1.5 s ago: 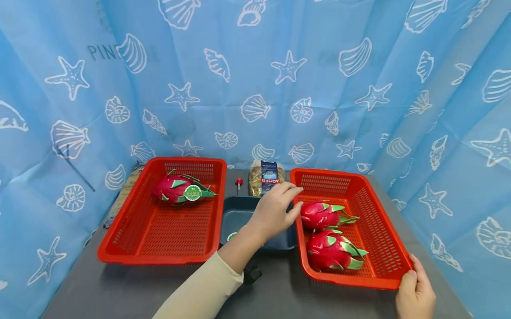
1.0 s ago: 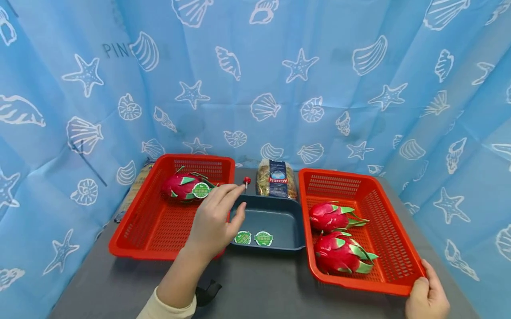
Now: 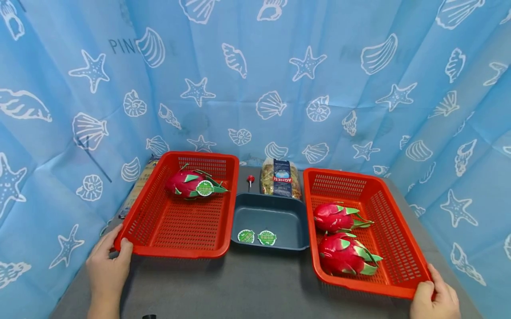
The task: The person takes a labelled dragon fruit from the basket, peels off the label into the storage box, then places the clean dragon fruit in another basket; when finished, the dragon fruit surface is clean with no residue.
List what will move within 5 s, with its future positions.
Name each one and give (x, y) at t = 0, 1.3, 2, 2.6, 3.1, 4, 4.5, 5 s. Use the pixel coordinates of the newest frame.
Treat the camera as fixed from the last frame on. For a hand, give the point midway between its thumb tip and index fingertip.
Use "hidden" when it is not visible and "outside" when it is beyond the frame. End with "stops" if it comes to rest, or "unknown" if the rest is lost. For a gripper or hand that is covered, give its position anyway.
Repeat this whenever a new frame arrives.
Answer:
pink dragon fruit with green scales: (192, 184) (192, 184) (188, 186) (185, 186) (177, 185) (216, 195) (250, 267) (250, 279)
right hand: (442, 276) (249, 192) (197, 177) (192, 181) (183, 177) (231, 184) (264, 256) (261, 275)

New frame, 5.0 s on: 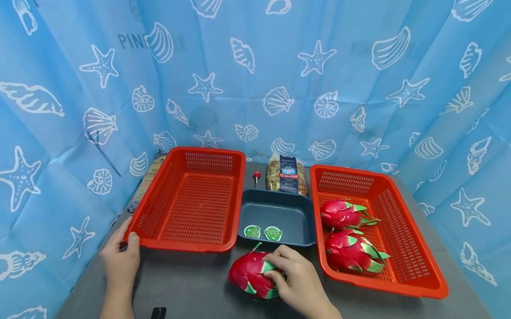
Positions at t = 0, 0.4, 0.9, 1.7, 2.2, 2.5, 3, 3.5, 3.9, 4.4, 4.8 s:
pink dragon fruit with green scales: (256, 274) (253, 273) (257, 269) (260, 268) (265, 268) (265, 268) (265, 266) (257, 266) (248, 266) (238, 264) (238, 263)
round green sticker label: hidden hidden hidden hidden (284, 270) (286, 273) (281, 245) (276, 217) (260, 208) (251, 213) (253, 213)
left hand: (135, 223) (132, 224) (197, 238) (263, 276) (262, 278) (262, 280) (260, 281) (255, 278) (247, 282) (239, 280) (239, 280)
right hand: (267, 270) (263, 269) (267, 260) (268, 257) (285, 263) (287, 270) (287, 265) (282, 217) (268, 209) (258, 215) (259, 220)

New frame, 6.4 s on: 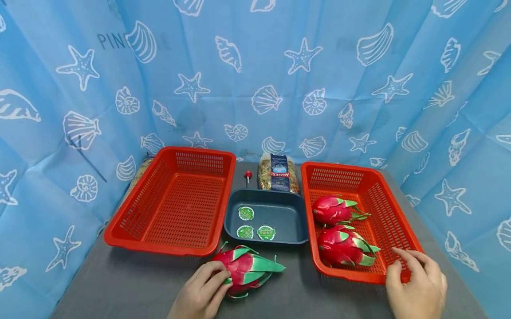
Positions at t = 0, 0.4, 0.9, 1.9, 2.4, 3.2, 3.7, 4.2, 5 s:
pink dragon fruit with green scales: (242, 270) (249, 275) (250, 231) (350, 171) (356, 185) (351, 189) stops
left hand: (238, 282) (237, 286) (233, 238) (349, 162) (356, 181) (374, 185) (300, 202) (167, 206) (126, 231)
right hand: (404, 257) (416, 263) (410, 264) (412, 266) stops

